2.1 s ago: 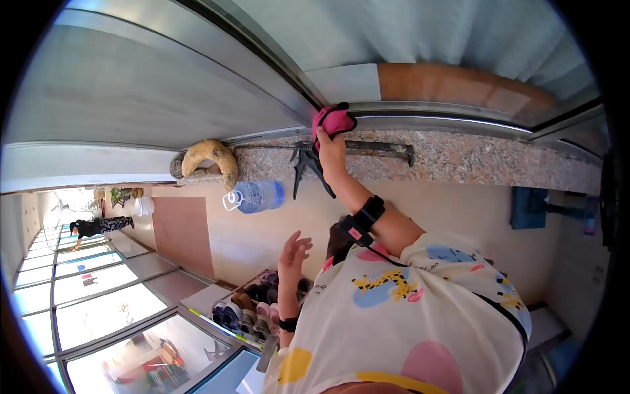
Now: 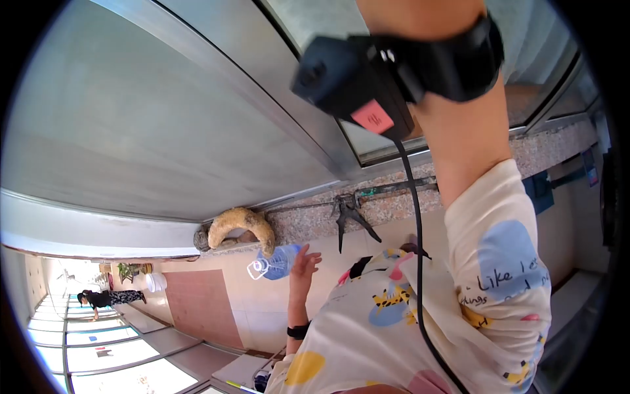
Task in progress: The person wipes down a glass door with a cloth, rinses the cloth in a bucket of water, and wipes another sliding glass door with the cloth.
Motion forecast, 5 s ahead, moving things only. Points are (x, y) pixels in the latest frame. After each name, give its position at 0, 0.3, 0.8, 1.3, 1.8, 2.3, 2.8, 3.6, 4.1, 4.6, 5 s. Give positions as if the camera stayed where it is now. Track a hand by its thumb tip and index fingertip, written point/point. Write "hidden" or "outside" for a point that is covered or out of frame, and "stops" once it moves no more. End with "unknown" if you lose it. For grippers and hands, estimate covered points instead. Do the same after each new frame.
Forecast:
pink cloth with black trim: hidden (318, 105) hidden hidden hidden (84, 11) (227, 90) (343, 178) (352, 171) (376, 173) (376, 175)
left hand: (313, 260)/(308, 247) (315, 261)/(309, 247) (312, 247)/(307, 233) (300, 253)/(291, 240) (312, 236)/(310, 225) (306, 247)/(303, 237) unknown

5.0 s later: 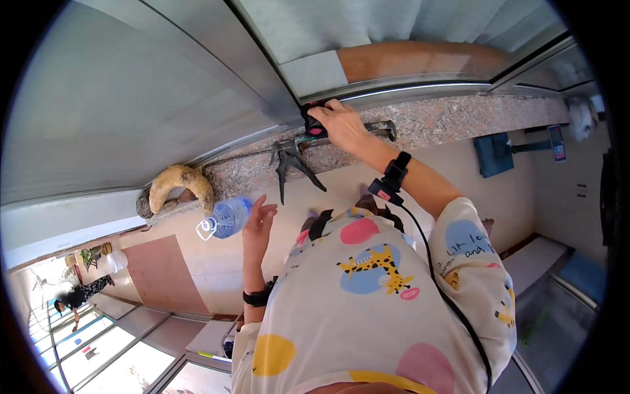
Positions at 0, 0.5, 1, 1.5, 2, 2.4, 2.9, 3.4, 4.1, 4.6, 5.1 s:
pink cloth with black trim: (314, 118) (318, 118) (326, 116) (343, 117) (390, 160) (443, 147) (447, 123) (458, 119) (430, 119) (377, 172) (272, 295)
left hand: (269, 217)/(261, 200) (269, 215)/(263, 197) (259, 232)/(251, 218) (253, 239)/(245, 226) (301, 160)/(297, 143) (297, 138)/(298, 131) (303, 137)/(299, 126) (300, 171)/(286, 160) (288, 269)/(274, 265) (291, 311)/(280, 307) (274, 315)/(264, 309)
right hand: (329, 126)/(317, 113) (337, 122)/(321, 113) (339, 121)/(322, 112) (348, 108)/(340, 95) (391, 144)/(380, 142) (447, 135)/(449, 125) (441, 127)/(449, 112) (457, 124)/(463, 112) (436, 132)/(440, 118) (375, 185)/(368, 173) (259, 295)/(256, 289)

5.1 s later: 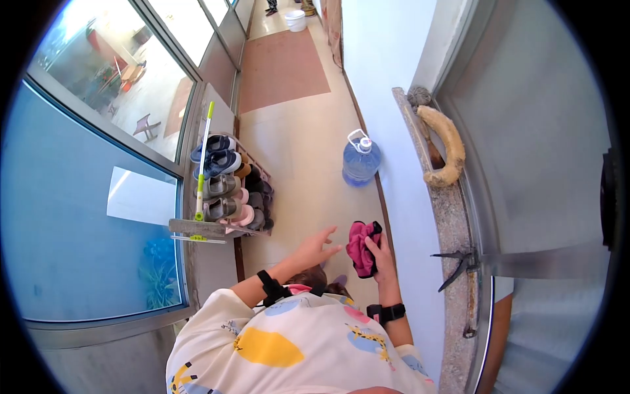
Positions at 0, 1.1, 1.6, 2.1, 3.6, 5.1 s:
pink cloth with black trim: (362, 248) (267, 96) (257, 48) (259, 23) outside (299, 19)
left hand: (336, 246)/(334, 229) (260, 89)/(259, 91) (243, 41)/(241, 42) (250, 21)/(250, 23) outside (293, 15)/(294, 17)
right hand: (366, 236)/(365, 228) (278, 89)/(276, 91) (269, 47)/(269, 52) (278, 17)/(278, 21) outside (301, 17)/(300, 18)

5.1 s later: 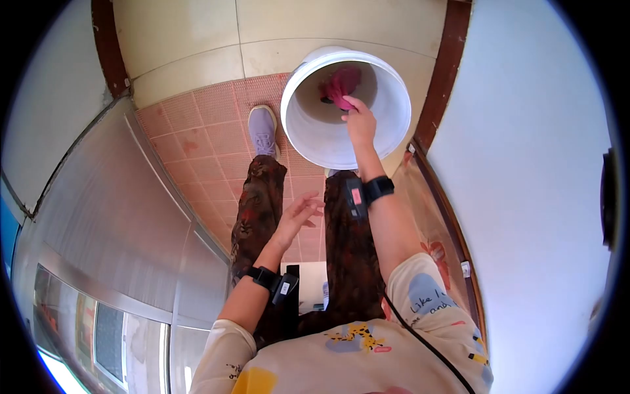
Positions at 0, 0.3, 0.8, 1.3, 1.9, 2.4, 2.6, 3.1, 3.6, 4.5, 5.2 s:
pink cloth with black trim: (340, 89) (340, 95) (329, 95) (358, 160) (368, 189) (368, 232) (390, 311) (395, 387) outside outside outside
left hand: (315, 203)/(317, 192) (320, 204)/(321, 193) (319, 195)/(323, 185) (347, 145)/(345, 137) (387, 211)/(382, 185) (390, 256)/(372, 232) (409, 323)/(406, 301) outside/(396, 392) (397, 341)/(383, 323) outside outside
right hand: (354, 119)/(348, 106) (345, 119)/(348, 109) (333, 112)/(337, 105) (375, 154)/(373, 144) (374, 141)/(365, 137) (381, 199)/(369, 178) (430, 296)/(410, 269) (425, 377)/(433, 353) (433, 365)/(416, 344) outside outside

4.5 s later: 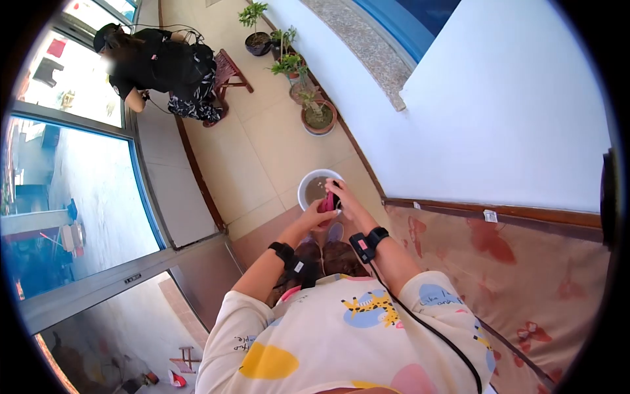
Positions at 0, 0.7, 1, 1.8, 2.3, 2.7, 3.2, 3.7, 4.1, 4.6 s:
pink cloth with black trim: (331, 199) (341, 249) (361, 265) (317, 236) (260, 122) (256, 56) (249, 12) outside (266, 8) (290, 69)
left hand: (331, 217)/(327, 208) (358, 219)/(363, 216) (365, 273)/(380, 257) (313, 253)/(326, 235) (255, 131)/(253, 126) (249, 48)/(251, 51) outside outside (255, 10)/(256, 18) (289, 61)/(289, 66)
right hand: (331, 192)/(328, 187) (371, 232)/(361, 227) (364, 272)/(372, 257) (331, 250)/(326, 240) (270, 126)/(271, 125) (261, 66)/(257, 69) (257, 20)/(263, 22) outside/(251, 1) outside/(272, 6) (292, 63)/(312, 74)

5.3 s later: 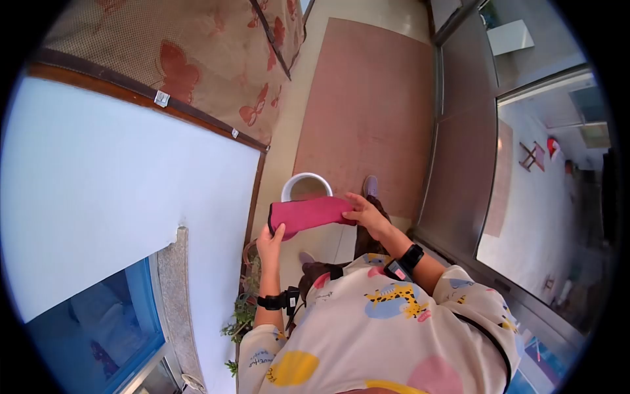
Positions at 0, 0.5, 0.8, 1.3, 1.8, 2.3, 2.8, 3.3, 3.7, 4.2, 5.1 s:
pink cloth with black trim: (310, 214) (391, 101) (406, 41) outside outside (483, 16) (494, 31) (494, 30) (491, 38) (492, 36) (508, 35)
left hand: (285, 226)/(282, 220) (356, 94)/(357, 92) (381, 33)/(377, 27) outside outside outside outside outside outside outside outside
right hand: (347, 218)/(348, 197) (413, 105)/(412, 94) (429, 56)/(428, 53) (443, 2)/(445, 7) outside (494, 25)/(492, 23) (499, 39)/(499, 39) (498, 37)/(498, 41) (496, 40)/(492, 47) (496, 36)/(493, 44) (514, 36)/(514, 42)

